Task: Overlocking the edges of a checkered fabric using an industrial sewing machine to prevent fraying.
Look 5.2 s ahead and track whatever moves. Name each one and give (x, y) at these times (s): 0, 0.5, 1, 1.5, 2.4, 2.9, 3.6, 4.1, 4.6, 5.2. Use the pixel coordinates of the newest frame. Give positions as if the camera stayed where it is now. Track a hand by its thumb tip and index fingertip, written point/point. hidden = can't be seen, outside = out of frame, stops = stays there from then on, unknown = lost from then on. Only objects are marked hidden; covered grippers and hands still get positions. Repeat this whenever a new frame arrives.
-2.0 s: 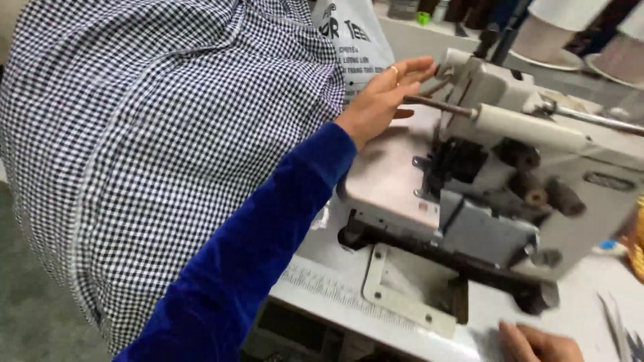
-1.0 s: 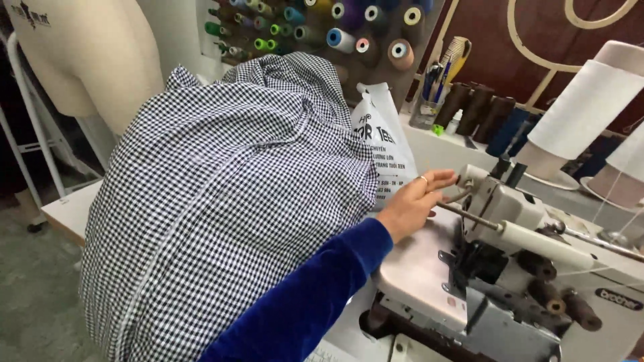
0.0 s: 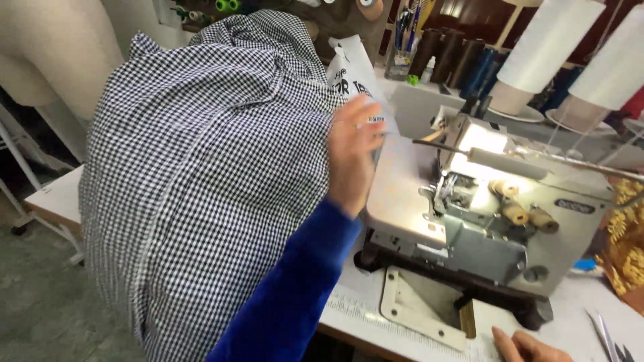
black-and-white checkered fabric: (206, 171) (206, 171) (206, 171) (253, 185) (221, 186) (230, 195) (266, 161) (279, 162) (286, 154) (281, 159)
left hand: (376, 124)/(371, 97) (269, 243)/(277, 235) (320, 224)/(322, 189) (345, 98)/(355, 91) (298, 64)/(315, 59) (328, 104)/(341, 104) (402, 196)/(409, 181) (417, 229)/(398, 206) (389, 195)/(383, 196) (401, 203)/(409, 200)
right hand: (496, 332)/(529, 361) (496, 327)/outside (493, 326)/(513, 360) (495, 330)/outside (313, 178)/(343, 154) (324, 272)/(314, 268) (424, 273)/(424, 263) (419, 250)/(427, 229) (427, 249)/(431, 224) (441, 231)/(419, 217)

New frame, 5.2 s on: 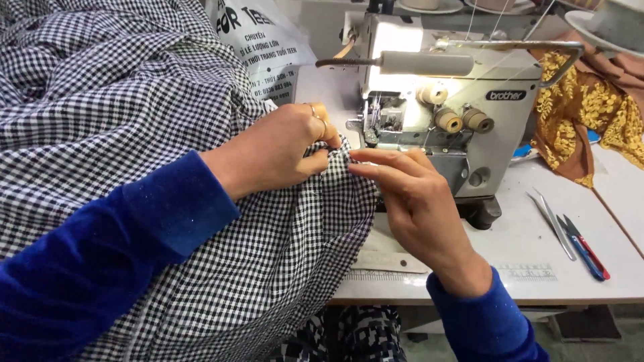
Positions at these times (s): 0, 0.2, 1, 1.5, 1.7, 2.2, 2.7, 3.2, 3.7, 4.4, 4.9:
black-and-white checkered fabric: (166, 141) (166, 143) (191, 127) (211, 112) (214, 109) (222, 114) (224, 111) (225, 113) (209, 132) (214, 124) (212, 135)
left hand: (329, 154)/(338, 147) (333, 159)/(339, 147) (335, 159)/(356, 143) (332, 160)/(364, 152) (332, 163)/(362, 142) (330, 166)/(364, 146) (332, 159)/(364, 139) (332, 156)/(367, 144) (336, 179)/(374, 155) (331, 171)/(369, 155) (317, 164)/(365, 155)
right hand: (377, 177)/(349, 168) (388, 179)/(351, 160) (387, 173)/(363, 157) (385, 157)/(368, 142) (391, 159)/(371, 144) (398, 180)/(387, 189) (375, 189)/(382, 212) (376, 185)/(382, 212) (358, 215)/(349, 222) (357, 211)/(346, 216) (347, 229)/(342, 238)

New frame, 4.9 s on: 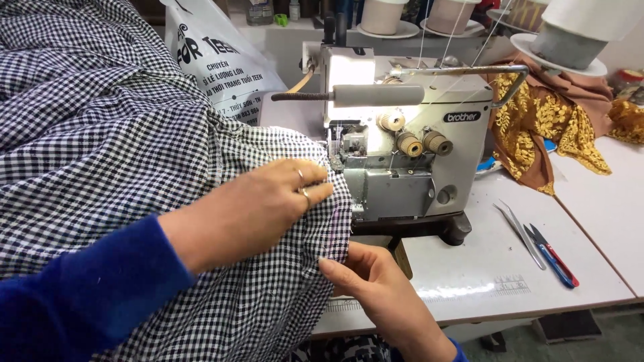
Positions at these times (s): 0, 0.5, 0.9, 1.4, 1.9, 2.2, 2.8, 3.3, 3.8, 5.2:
black-and-white checkered fabric: (171, 176) (174, 176) (176, 170) (173, 186) (176, 179) (176, 174) (179, 186) (177, 177) (171, 168) (174, 176)
left hand: (286, 197)/(334, 185) (295, 220)/(335, 190) (292, 198)/(328, 177) (301, 229)/(338, 197) (303, 207)/(331, 180) (300, 194)/(327, 168) (300, 227)/(338, 195) (300, 203)/(328, 179) (297, 179)/(322, 164) (292, 194)/(323, 173)
right hand: (320, 262)/(316, 271) (325, 262)/(317, 268) (320, 251)/(318, 257) (323, 266)/(315, 277) (326, 248)/(322, 257) (327, 248)/(320, 255) (327, 273)/(309, 279) (328, 249)/(311, 256) (326, 230)/(317, 240) (327, 230)/(320, 241)

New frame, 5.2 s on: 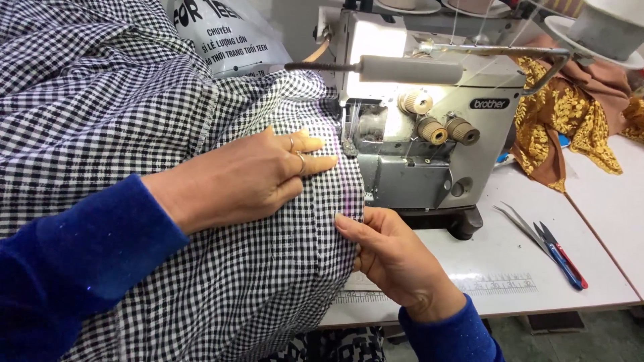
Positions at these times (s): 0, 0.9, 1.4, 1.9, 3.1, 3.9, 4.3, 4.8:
black-and-white checkered fabric: (171, 153) (166, 172) (169, 161) (165, 150) (165, 151) (155, 134) (168, 163) (184, 153)
left hand: (302, 180)/(336, 158) (303, 217)/(344, 186) (312, 195)/(337, 168) (312, 169)/(329, 149) (308, 173)/(334, 155) (317, 136)/(294, 137) (317, 209)/(345, 169) (317, 185)/(343, 157)
right hand: (339, 220)/(330, 232) (333, 264)/(318, 272) (335, 237)/(322, 249) (337, 220)/(332, 235) (338, 221)/(329, 232) (339, 238)/(354, 262) (337, 246)/(345, 268) (340, 230)/(353, 254)

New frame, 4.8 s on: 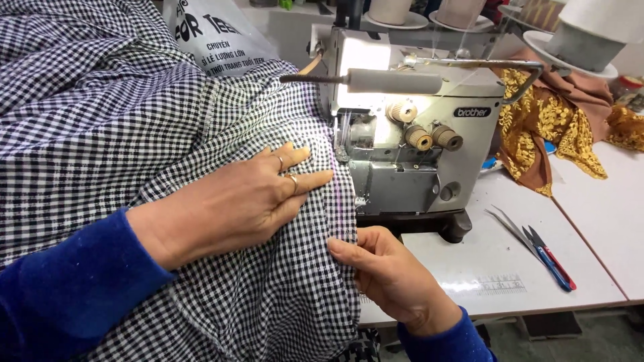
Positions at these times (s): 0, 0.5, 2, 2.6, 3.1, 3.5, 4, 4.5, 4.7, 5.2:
black-and-white checkered fabric: (176, 171) (173, 160) (174, 172) (169, 163) (173, 175) (179, 198) (181, 193) (188, 190) (191, 186) (193, 173)
left hand: (307, 200)/(332, 172) (305, 177)/(325, 157) (300, 201)/(333, 177) (304, 180)/(325, 167) (305, 200)/(320, 204) (322, 242)/(323, 226) (336, 231)/(347, 210) (315, 219)/(330, 216) (317, 223)/(349, 198) (309, 220)/(351, 195)
right hand: (330, 243)/(344, 267) (330, 249)/(353, 272) (333, 246)/(341, 274) (353, 227)/(327, 241) (365, 259)/(343, 273) (349, 277)/(340, 289) (338, 276)/(318, 266) (366, 240)/(362, 242) (365, 242)/(361, 243) (356, 241)/(354, 246)

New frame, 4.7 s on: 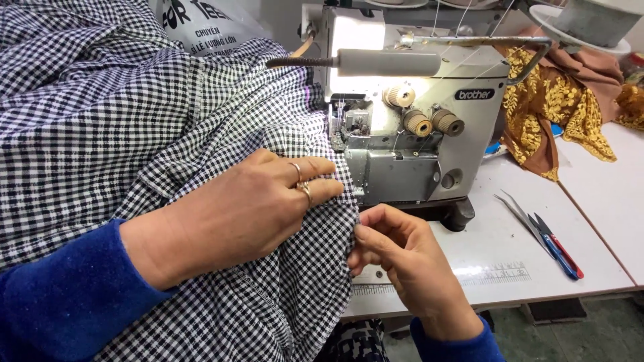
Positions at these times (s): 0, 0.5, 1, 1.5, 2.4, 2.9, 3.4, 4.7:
black-and-white checkered fabric: (176, 176) (178, 163) (172, 154) (169, 159) (173, 160) (171, 156) (144, 163) (156, 174)
left hand: (306, 212)/(340, 185) (299, 209)/(342, 182) (312, 188)/(344, 162) (298, 167)/(332, 170) (313, 193)/(344, 177) (301, 166)/(329, 161) (232, 290)/(219, 197) (157, 94)/(155, 103)
right hand: (358, 230)/(355, 231) (348, 229)/(346, 234) (353, 217)/(348, 221) (354, 222)/(358, 226) (352, 218)/(351, 226) (364, 216)/(360, 223) (365, 212)/(357, 219) (355, 220)/(363, 229)

